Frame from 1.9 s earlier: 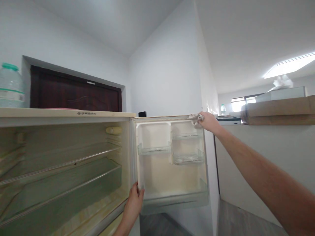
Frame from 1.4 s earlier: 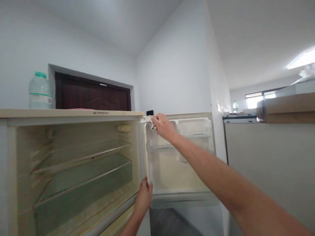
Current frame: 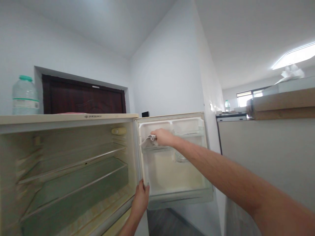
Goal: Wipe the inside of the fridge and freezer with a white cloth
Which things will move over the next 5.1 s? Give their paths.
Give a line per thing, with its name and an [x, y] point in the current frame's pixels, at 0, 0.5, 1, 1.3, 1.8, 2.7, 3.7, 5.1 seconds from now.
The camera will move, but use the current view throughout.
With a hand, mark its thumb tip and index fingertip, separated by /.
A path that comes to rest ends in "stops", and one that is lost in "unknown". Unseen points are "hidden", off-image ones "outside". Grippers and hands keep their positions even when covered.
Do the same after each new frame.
white cloth: [149, 141] [170, 117] [183, 122] [189, 125] [193, 120] [178, 149] [197, 142] [186, 228]
white fridge door with shelves: [175, 161] [175, 162] [174, 163] [174, 162] [174, 162] [171, 161] [171, 162] [181, 154]
right hand: [158, 142]/[154, 143] [175, 121]/[171, 115] unknown

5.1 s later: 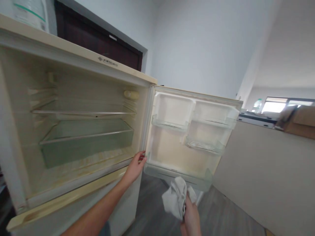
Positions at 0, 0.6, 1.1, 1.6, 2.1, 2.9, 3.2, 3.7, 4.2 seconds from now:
white cloth: [177, 198] [152, 133] [156, 151] [160, 158] [171, 136] [151, 163] [157, 165] [184, 157] hidden
white fridge door with shelves: [190, 138] [188, 138] [188, 137] [189, 136] [188, 137] [187, 136] [187, 136] [183, 137] [179, 137]
left hand: [146, 157]/[145, 152] [150, 142]/[150, 129] [149, 144]/[149, 129] [148, 144]/[149, 130] stops
right hand: [183, 189]/[178, 186] [152, 131]/[152, 131] [162, 151]/[158, 150] [165, 153]/[161, 152] [169, 142]/[166, 138] [150, 158]/[150, 160] [160, 168]/[161, 169] [188, 155]/[187, 150] unknown

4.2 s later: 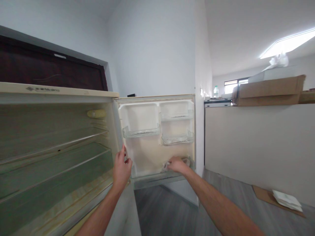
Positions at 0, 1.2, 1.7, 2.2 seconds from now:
white cloth: hidden [153, 162] [140, 173] hidden

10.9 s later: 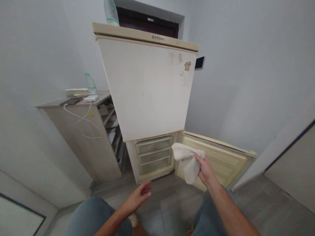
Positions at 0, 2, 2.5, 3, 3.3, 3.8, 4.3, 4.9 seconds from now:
white cloth: [188, 161] [162, 173] [154, 165] [152, 176] [153, 175] [159, 177] [160, 178] [159, 189]
left hand: [150, 194]/[152, 184] [149, 160]/[151, 160] [141, 151]/[140, 154] [133, 170]/[133, 172] [124, 189]/[132, 180] [138, 170]/[141, 170] [163, 172]/[163, 172] [157, 178]/[156, 174]
right hand: [193, 153]/[192, 153] [179, 159]/[173, 165] [175, 161]/[175, 157] [176, 170]/[172, 168] [179, 165]/[176, 165] [178, 165]/[177, 165] [162, 168]/[163, 172] [163, 174]/[159, 174]

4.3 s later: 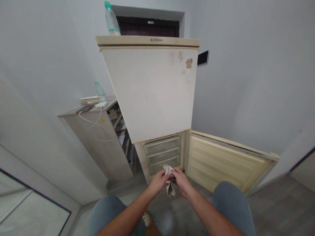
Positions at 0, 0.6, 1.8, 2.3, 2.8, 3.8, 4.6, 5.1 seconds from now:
white cloth: [169, 179] [169, 189] hidden [147, 148] [179, 140] [165, 147] [158, 143] [161, 146]
left hand: [171, 173]/[172, 173] [166, 178]/[165, 174] [119, 191]/[115, 201] stops

